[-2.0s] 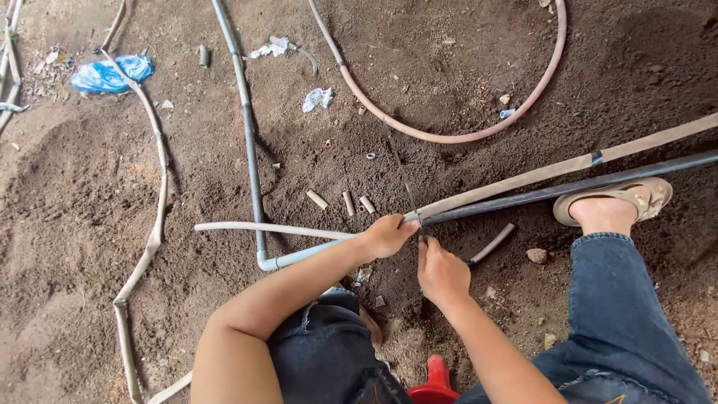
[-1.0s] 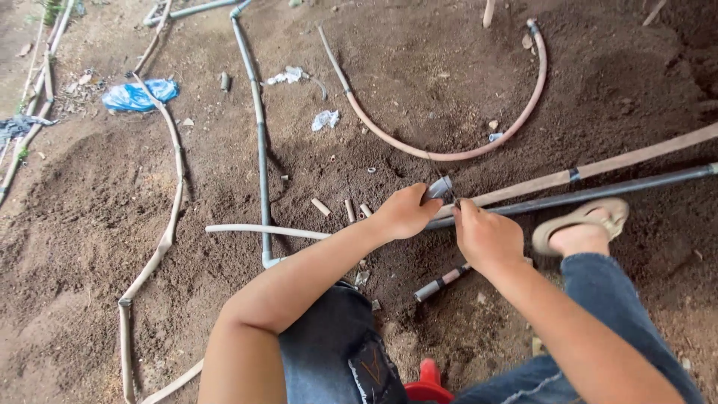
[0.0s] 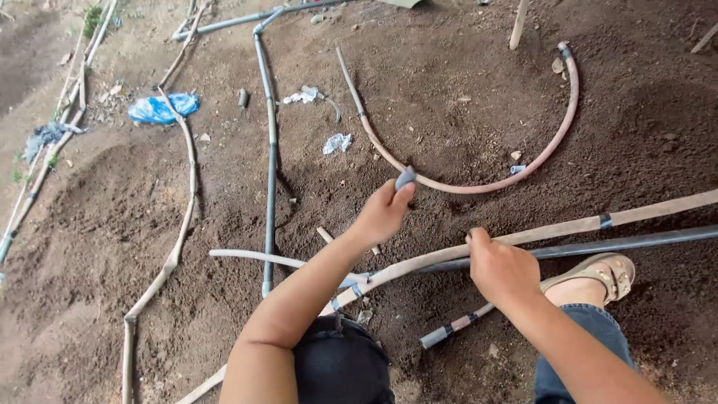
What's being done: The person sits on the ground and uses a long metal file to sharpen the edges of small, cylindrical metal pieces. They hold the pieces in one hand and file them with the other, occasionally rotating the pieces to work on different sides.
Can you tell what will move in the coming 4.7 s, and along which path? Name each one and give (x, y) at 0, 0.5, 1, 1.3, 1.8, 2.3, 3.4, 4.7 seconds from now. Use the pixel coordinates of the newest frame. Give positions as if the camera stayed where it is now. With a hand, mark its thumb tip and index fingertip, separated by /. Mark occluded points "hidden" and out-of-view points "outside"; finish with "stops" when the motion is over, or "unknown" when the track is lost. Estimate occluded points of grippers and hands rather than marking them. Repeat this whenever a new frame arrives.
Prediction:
long saw blade with black taped grip: (421, 189) (419, 193) (403, 192) (416, 191) (406, 203) (409, 199) (410, 185) (411, 192)
short grey pipe piece: (404, 180) (400, 184) (380, 179) (426, 226) (423, 236) (424, 233) (432, 228) (426, 232)
left hand: (411, 189)/(415, 198) (411, 186)/(416, 200) (384, 184)/(390, 199) (432, 234)/(433, 246) (429, 244)/(422, 261) (424, 233)/(423, 256) (439, 239)/(436, 250) (434, 244)/(429, 254)
right hand: (468, 245)/(476, 245) (461, 243)/(467, 243) (456, 248)/(458, 242) (446, 249)/(450, 247) (448, 251)/(451, 253) (448, 253)/(451, 253) (455, 249)/(457, 241) (448, 249)/(450, 249)

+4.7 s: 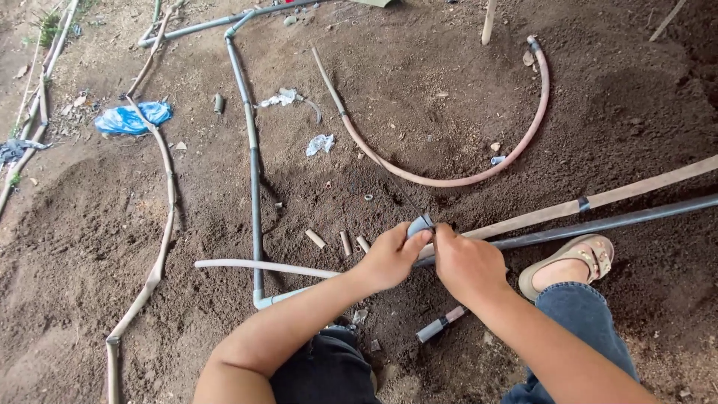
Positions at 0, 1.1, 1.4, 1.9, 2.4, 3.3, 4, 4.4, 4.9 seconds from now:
long saw blade with black taped grip: (402, 187) (392, 203) (391, 197) (376, 165) (377, 194) (396, 179) (384, 198) (384, 184) (395, 194)
short grey pipe piece: (418, 227) (368, 198) (411, 233) (411, 225) (370, 202) (412, 222) (359, 186) (403, 216) (399, 219)
left hand: (428, 238)/(423, 248) (379, 205)/(383, 220) (417, 248)/(410, 252) (418, 228)/(412, 246) (379, 212)/(382, 226) (415, 226)/(406, 243) (367, 189)/(371, 204) (409, 229)/(404, 232) (405, 229)/(399, 242)
right hand: (442, 242)/(444, 241) (441, 259)/(447, 252) (429, 249)/(434, 242) (426, 242)/(435, 230) (441, 252)/(445, 252) (434, 240)/(440, 242) (435, 252)/(434, 252) (426, 239)/(427, 241) (422, 238)/(423, 235)

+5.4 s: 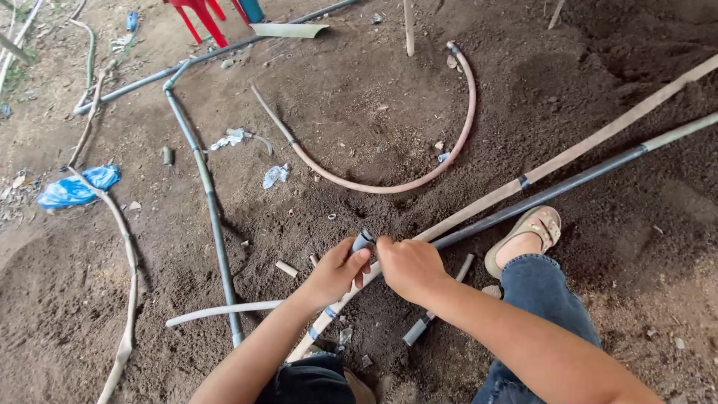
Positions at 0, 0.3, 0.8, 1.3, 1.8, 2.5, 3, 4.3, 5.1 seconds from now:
long saw blade with black taped grip: (355, 220) (356, 227) (357, 236) (352, 224) (354, 223) (364, 174) (368, 174) (357, 180) (373, 176)
left hand: (361, 253)/(367, 258) (361, 256)/(367, 246) (360, 252)/(360, 251) (364, 250)/(367, 242) (366, 249)/(349, 236) (359, 245)/(355, 245) (366, 252)/(361, 251) (369, 252)/(370, 246) (377, 254)/(368, 235)
right hand: (382, 253)/(387, 253) (379, 258)/(383, 259) (372, 252)/(380, 265) (379, 254)/(390, 255) (380, 252)/(391, 249) (382, 248)/(380, 239) (385, 250)/(382, 238) (383, 251)/(378, 253) (389, 236)/(394, 254)

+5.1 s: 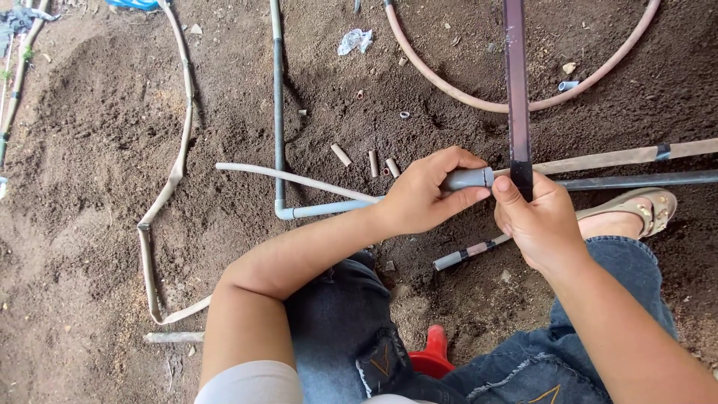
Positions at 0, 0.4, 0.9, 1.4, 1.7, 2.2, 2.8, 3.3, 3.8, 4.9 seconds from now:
long saw blade with black taped grip: (517, 90) (544, 82) (504, 75) (498, 75) (496, 74) (433, 102) (437, 114) (456, 113) (463, 118) (451, 112)
short grey pipe piece: (467, 178) (476, 177) (465, 179) (464, 177) (455, 159) (430, 131) (428, 123) (459, 155) stops
left hand: (482, 192)/(480, 165) (481, 172)/(496, 159) (466, 177)/(476, 161) (467, 189)/(471, 162) (451, 163)/(456, 166) (430, 136)/(436, 147) (433, 130)/(436, 137) (457, 164)/(448, 163) (464, 167)/(451, 169) (453, 162)/(445, 162)
right hand: (500, 173)/(494, 195) (489, 179)/(499, 168) (481, 178)/(487, 162) (482, 174)/(488, 165) (502, 168)/(495, 166) (474, 197)/(489, 204) (468, 195)/(486, 194) (465, 175)/(480, 178) (477, 180)/(491, 181) (474, 182)/(486, 172)

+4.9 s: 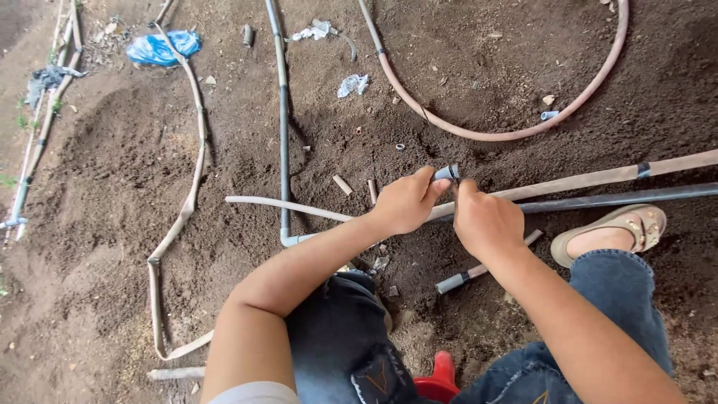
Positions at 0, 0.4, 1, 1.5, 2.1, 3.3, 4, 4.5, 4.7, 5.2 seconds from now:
long saw blade with black taped grip: (438, 137) (414, 150) (424, 160) (429, 164) (425, 164) (400, 132) (425, 144) (408, 147) (423, 158) (417, 151)
short grey pipe piece: (445, 174) (397, 141) (438, 195) (434, 189) (434, 192) (436, 188) (442, 184) (385, 127) (442, 190) (435, 182)
left hand: (441, 180)/(435, 181) (399, 150)/(403, 164) (442, 205)/(434, 207) (444, 205)/(439, 203) (448, 210)/(436, 203) (442, 192)/(442, 203) (441, 186)/(441, 207) (384, 130)/(392, 156) (448, 195)/(445, 204) (441, 189)/(436, 206)
right hand: (462, 199)/(473, 190) (464, 223)/(477, 223) (451, 211)/(463, 204) (451, 207)/(464, 197) (453, 211)/(463, 203) (451, 209)/(460, 202) (450, 203)/(464, 201) (458, 221)/(469, 224) (456, 218)/(470, 223) (459, 212)/(467, 213)

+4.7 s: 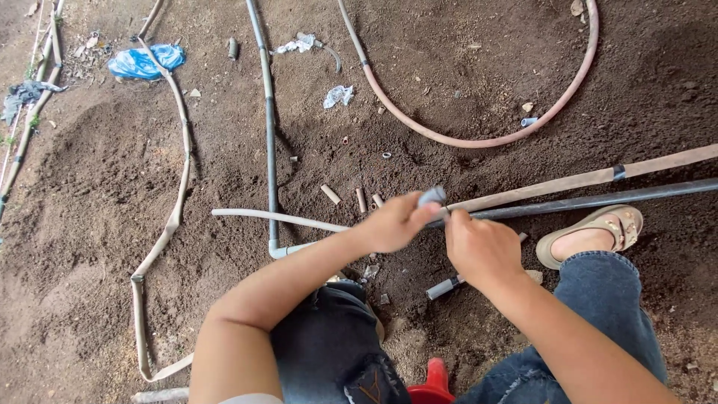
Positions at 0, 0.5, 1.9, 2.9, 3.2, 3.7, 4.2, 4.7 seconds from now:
long saw blade with black taped grip: (411, 168) (404, 161) (411, 169) (446, 110) (417, 122) (398, 147) (406, 143) (399, 124)
short grey pipe piece: (431, 199) (423, 191) (388, 157) (418, 189) (414, 183) (383, 156) (414, 193) (406, 179)
left hand: (437, 204)/(435, 212) (429, 198)/(426, 215) (393, 165)/(398, 175) (414, 196)/(424, 205) (415, 189)/(423, 193) (387, 164)/(395, 181) (418, 198)/(426, 205) (410, 187)/(420, 188)
right hand: (445, 225)/(459, 230) (448, 220)/(456, 220) (444, 222)/(449, 228) (469, 203)/(450, 216) (450, 218)/(454, 225) (438, 222)/(453, 241) (434, 216)/(440, 237) (431, 216)/(436, 238)

